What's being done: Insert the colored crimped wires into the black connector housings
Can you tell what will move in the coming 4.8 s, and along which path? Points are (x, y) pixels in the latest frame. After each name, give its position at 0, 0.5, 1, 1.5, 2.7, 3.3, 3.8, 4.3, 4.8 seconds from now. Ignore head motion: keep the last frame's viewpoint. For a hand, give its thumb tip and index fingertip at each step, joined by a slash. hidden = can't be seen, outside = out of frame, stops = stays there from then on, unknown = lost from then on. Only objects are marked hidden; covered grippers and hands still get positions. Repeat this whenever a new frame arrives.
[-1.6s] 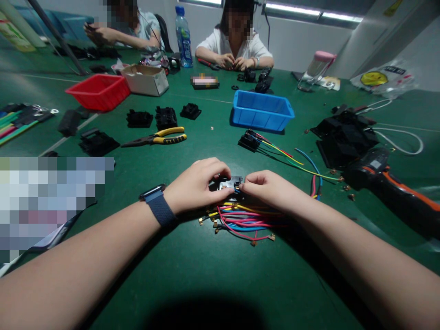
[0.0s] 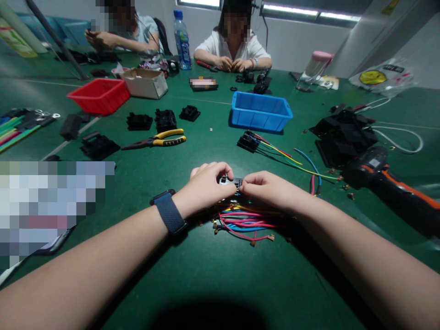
left hand: (234, 186)/(231, 182) (235, 186)/(232, 182) (235, 186)/(231, 181) (227, 191)/(226, 179) (225, 193)/(226, 178) (223, 190)/(228, 178) (225, 186)/(232, 177) stops
right hand: (240, 189)/(250, 198) (240, 190)/(250, 198) (240, 191)/(250, 198) (237, 188)/(252, 197) (244, 189)/(255, 199) (240, 187)/(256, 198) (236, 186)/(256, 200) (245, 184)/(251, 187) (244, 217)/(245, 216)

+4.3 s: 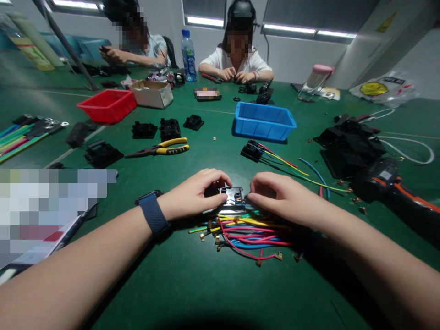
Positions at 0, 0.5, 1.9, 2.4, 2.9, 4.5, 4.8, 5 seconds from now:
blue crimped wire: (247, 203) (271, 200) stops
red crimped wire: hidden hidden (242, 218) (252, 210) (293, 204) (269, 168) stops
left hand: (227, 198)/(231, 189) (228, 197)/(230, 189) (228, 198)/(230, 189) (227, 197)/(230, 189) (236, 200)/(237, 177) (203, 168)/(208, 166) (203, 167)/(208, 168) (203, 169)/(207, 170)
right hand: (250, 197)/(256, 200) (249, 233)/(250, 231) (252, 225)/(258, 231) (259, 214)/(267, 220) (257, 201)/(254, 202) unknown

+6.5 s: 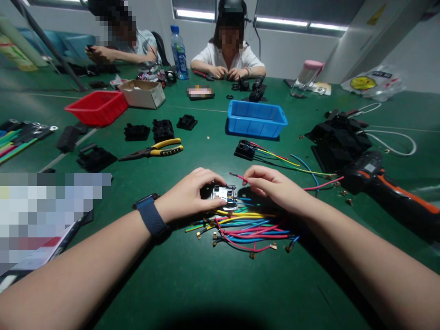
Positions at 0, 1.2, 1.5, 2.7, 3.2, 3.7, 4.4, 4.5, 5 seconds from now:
red crimped wire: (292, 188) (289, 190) (288, 190) stops
right hand: (246, 181)/(248, 188) (248, 193)/(255, 202) (241, 196)/(255, 201) (237, 196)/(257, 201) (237, 194)/(255, 202) stops

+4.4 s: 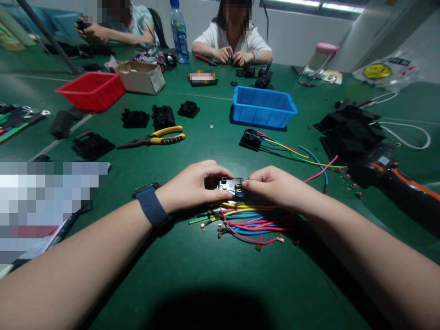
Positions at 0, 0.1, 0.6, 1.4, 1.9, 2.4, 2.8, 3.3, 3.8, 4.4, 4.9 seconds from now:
left hand: (232, 196)/(234, 181) (232, 196)/(234, 180) (233, 196)/(235, 181) (232, 197)/(235, 181) (232, 196)/(235, 180) (232, 197)/(235, 181) (232, 197)/(235, 181) (232, 198)/(232, 181) (228, 201)/(231, 183) (230, 200)/(231, 183) (230, 200)/(241, 191)

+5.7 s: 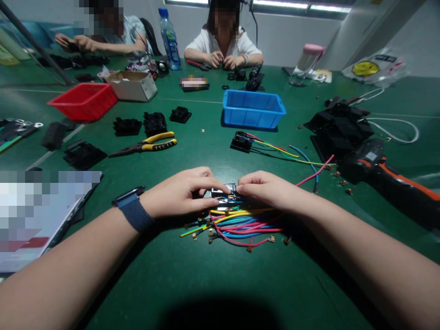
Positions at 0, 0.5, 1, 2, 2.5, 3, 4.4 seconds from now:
yellow crimped wire: hidden hidden hidden (246, 212) (246, 212) (246, 212) (236, 213)
left hand: (219, 203)/(230, 193) (220, 204)/(225, 181) (222, 205)/(224, 187) (222, 205)/(221, 188) (220, 205)/(219, 187) (219, 195)/(217, 181) (218, 194)/(217, 181)
right hand: (237, 192)/(251, 199) (236, 192)/(248, 201) (232, 192)/(251, 200) (240, 193)/(250, 202) (238, 192)/(252, 199) (244, 192)/(243, 190) (245, 211)/(255, 215)

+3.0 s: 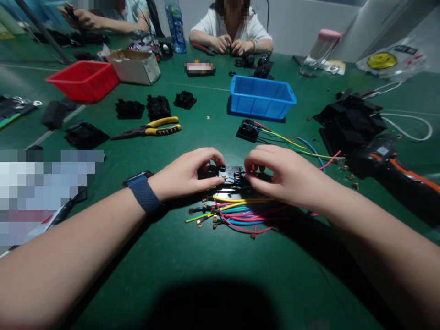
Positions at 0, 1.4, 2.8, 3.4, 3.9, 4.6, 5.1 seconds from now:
yellow crimped wire: (249, 200) (241, 200) (247, 196) (263, 180) (255, 154) (250, 159) (249, 167)
right hand: (251, 179)/(249, 177) (250, 198)/(260, 203) (255, 198)/(263, 202) (271, 182)/(268, 186) (260, 154)/(254, 159) (255, 163)/(251, 167) (255, 171)/(254, 175)

